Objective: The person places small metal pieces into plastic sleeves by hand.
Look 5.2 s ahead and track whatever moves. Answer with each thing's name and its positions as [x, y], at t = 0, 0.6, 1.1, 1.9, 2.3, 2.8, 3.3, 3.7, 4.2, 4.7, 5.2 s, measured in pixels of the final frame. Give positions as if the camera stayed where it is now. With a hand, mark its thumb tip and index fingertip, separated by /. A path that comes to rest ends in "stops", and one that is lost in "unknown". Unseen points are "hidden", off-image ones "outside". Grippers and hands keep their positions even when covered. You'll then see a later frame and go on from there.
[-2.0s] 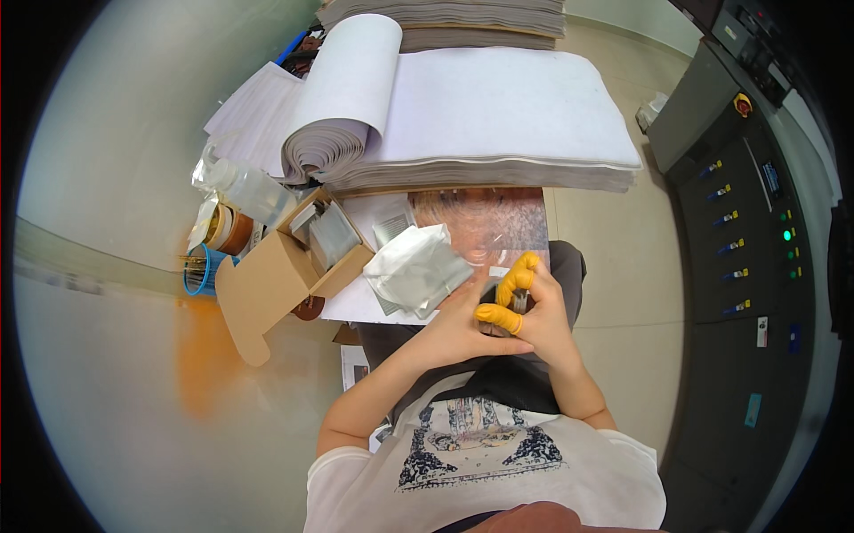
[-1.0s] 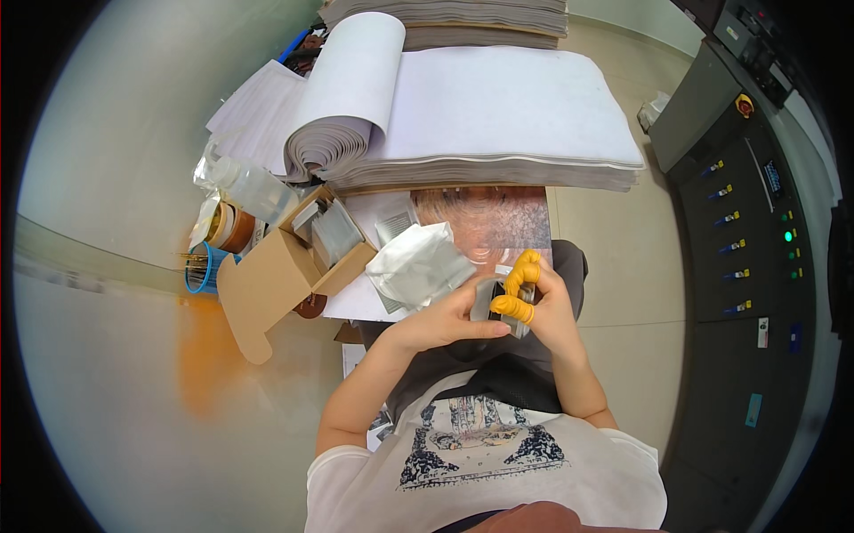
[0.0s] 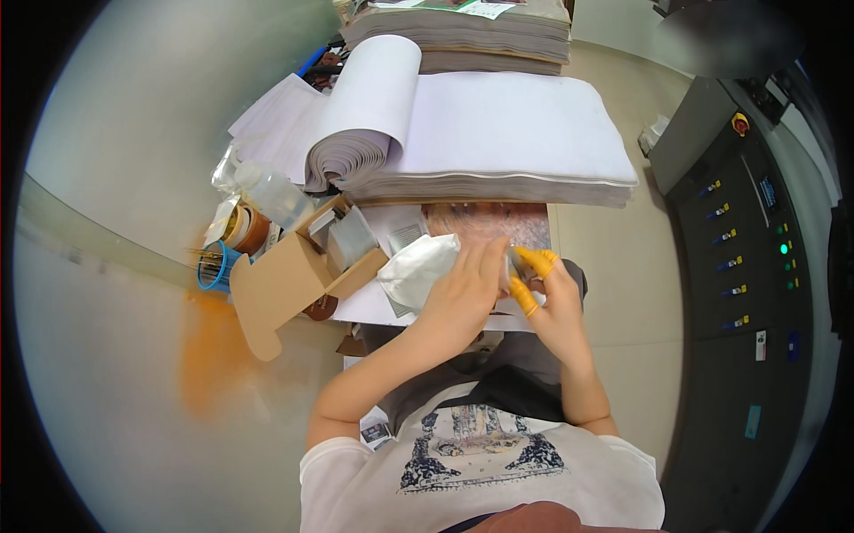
stack of small clear plastic sleeves: [508, 270] [499, 198] stops
stack of small clear plastic sleeves: [406, 233] [406, 233] [406, 233] [406, 233] [406, 233] [406, 233] [400, 229] [425, 211] [509, 286] [510, 283] [509, 300]
left hand: [500, 297]/[503, 240] [477, 208]/[475, 189] [481, 222]/[472, 212] [480, 214]/[471, 211] [482, 268]/[475, 251] [487, 274]/[478, 262] [487, 269]/[478, 260] [483, 261]/[483, 249] [480, 293]/[473, 251] [511, 306]/[503, 270] [510, 322]/[501, 292]
right hand: [515, 284]/[519, 252] [521, 218]/[527, 204] [514, 220]/[529, 211] [523, 214]/[531, 209] [435, 214]/[428, 210] [415, 221]/[415, 213] [416, 219]/[415, 213] [457, 201]/[443, 188] [543, 278]/[525, 263] [518, 294]/[522, 260] [513, 309]/[525, 271]

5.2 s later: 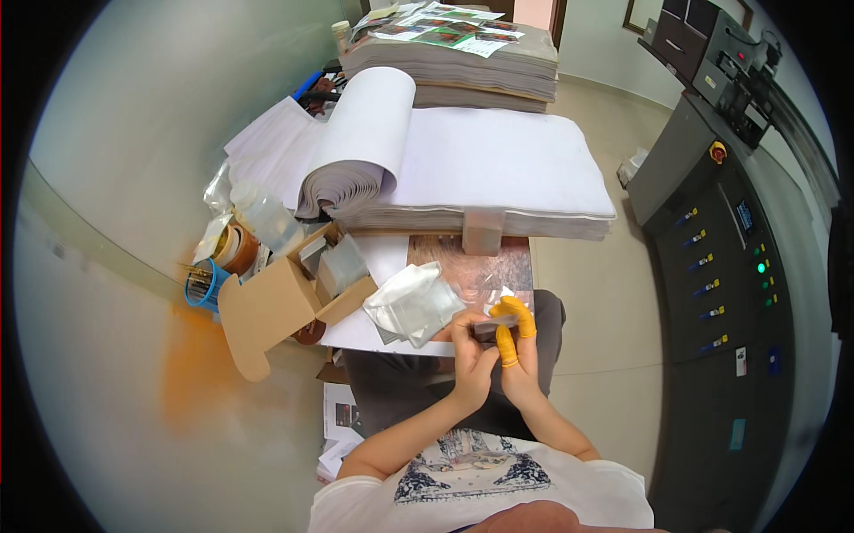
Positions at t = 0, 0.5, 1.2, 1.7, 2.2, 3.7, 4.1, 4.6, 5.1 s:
stack of small clear plastic sleeves: [492, 328] [498, 330] [507, 336] [487, 334] [488, 336] [486, 339] stops
left hand: [493, 349]/[485, 320] [493, 333]/[487, 322] [491, 367]/[496, 322] [489, 353]/[489, 324] [489, 357]/[493, 331] [486, 353]/[492, 337] stops
right hand: [497, 336]/[508, 301] [509, 340]/[509, 324] [496, 351]/[502, 332] [492, 339]/[495, 309] [482, 333]/[482, 312] [483, 337]/[480, 314] [488, 337]/[483, 317] stops

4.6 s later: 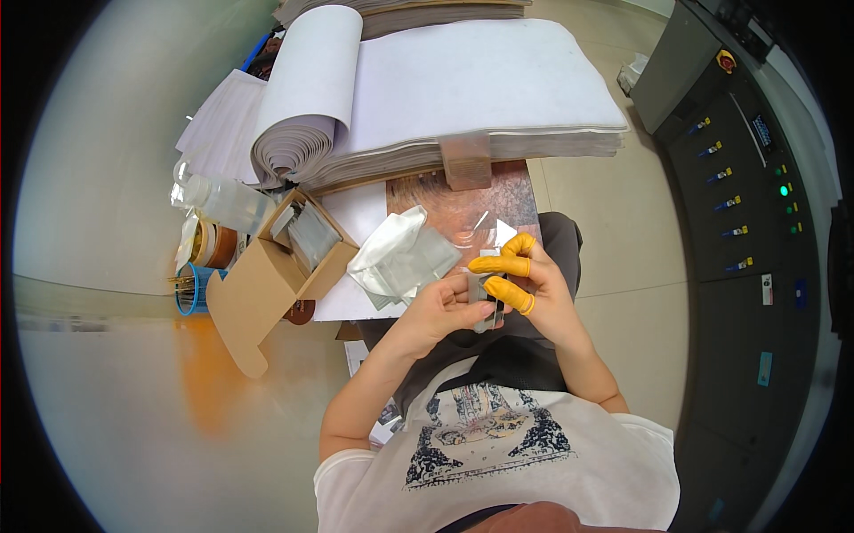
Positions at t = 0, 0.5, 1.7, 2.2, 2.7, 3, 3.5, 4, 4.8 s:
stack of small clear plastic sleeves: [486, 300] [489, 299] [489, 299] [480, 303] [486, 317] [481, 326] [511, 318] [473, 305] [479, 314]
left hand: [491, 305]/[499, 285] [491, 304]/[498, 288] [492, 303]/[499, 286] [493, 298]/[491, 259] [483, 300]/[494, 269] [473, 290]/[500, 296] [485, 303]/[496, 283] [484, 329]/[490, 288] [495, 342]/[498, 302]
right hand: [491, 287]/[483, 263] [497, 290]/[487, 266] [496, 288]/[486, 262] [497, 292]/[486, 266] [480, 361]/[468, 285] [477, 347]/[468, 287] [488, 353]/[489, 286] [470, 339]/[467, 283] [487, 316]/[477, 286]

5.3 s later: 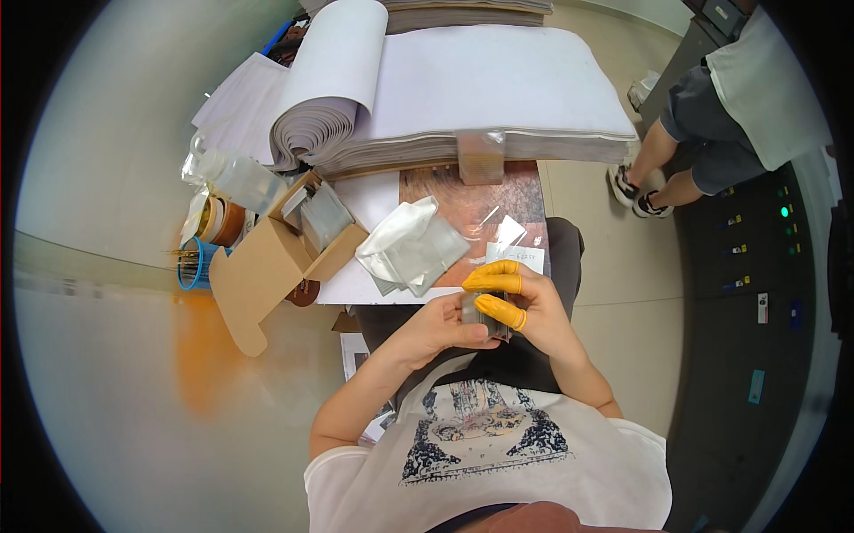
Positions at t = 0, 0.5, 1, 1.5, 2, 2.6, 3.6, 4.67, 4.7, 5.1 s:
right hand: [484, 306]/[476, 284] [497, 298]/[486, 266] [486, 306]/[484, 268] [482, 311]/[483, 272] [487, 312]/[484, 282] [491, 309]/[486, 284] [494, 303]/[489, 277] stops

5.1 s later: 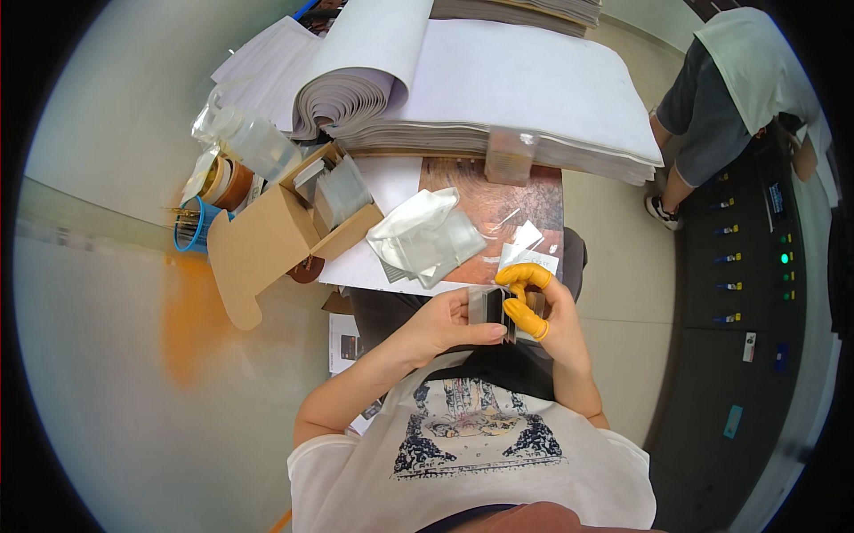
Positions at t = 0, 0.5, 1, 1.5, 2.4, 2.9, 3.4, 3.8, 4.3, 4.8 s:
left hand: [502, 333]/[507, 305] [501, 331]/[508, 303] [499, 329]/[507, 305] [499, 329]/[507, 299] [491, 319]/[505, 300] [491, 319]/[503, 300] [502, 334]/[507, 303] [516, 357]/[509, 313] [504, 333]/[514, 305] [500, 338]/[512, 301]
right hand: [505, 307]/[504, 279] [507, 305]/[505, 281] [501, 304]/[502, 280] [506, 304]/[505, 280] [504, 300]/[503, 283] [504, 296]/[507, 278] [493, 301]/[506, 289] [478, 311]/[501, 292] [495, 304]/[509, 288] [501, 308]/[517, 291]

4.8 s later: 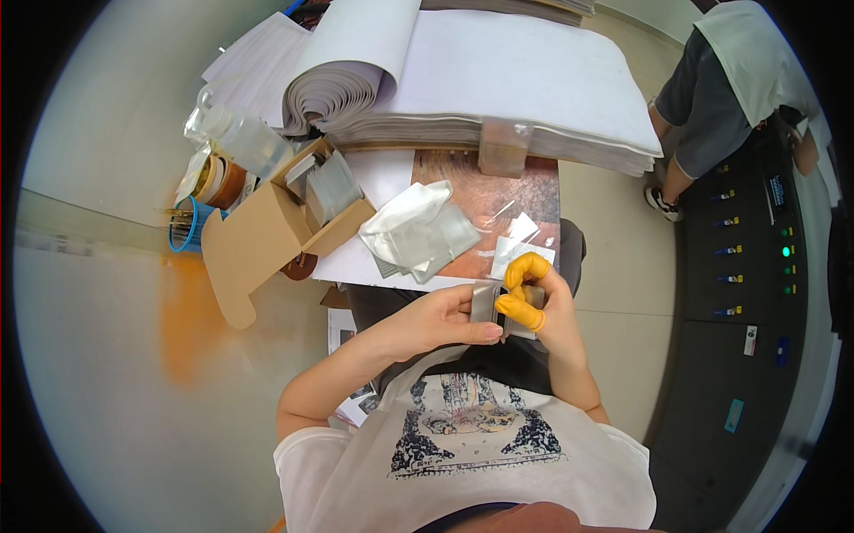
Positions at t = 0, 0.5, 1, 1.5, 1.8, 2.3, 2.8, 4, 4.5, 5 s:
left hand: [495, 333]/[508, 295] [498, 331]/[510, 294] [494, 327]/[507, 297] [486, 318]/[499, 299] [493, 320]/[504, 301] [494, 323]/[502, 301] [494, 322]/[504, 301] [489, 319]/[501, 300] [494, 324]/[502, 297] unknown
right hand: [496, 303]/[512, 285] [498, 302]/[514, 284] [499, 299]/[509, 280] [508, 286]/[505, 276] [490, 296]/[500, 287] [487, 299]/[505, 288] [492, 297]/[506, 288] [511, 284]/[515, 267] [485, 299]/[499, 272] [488, 297]/[499, 273]

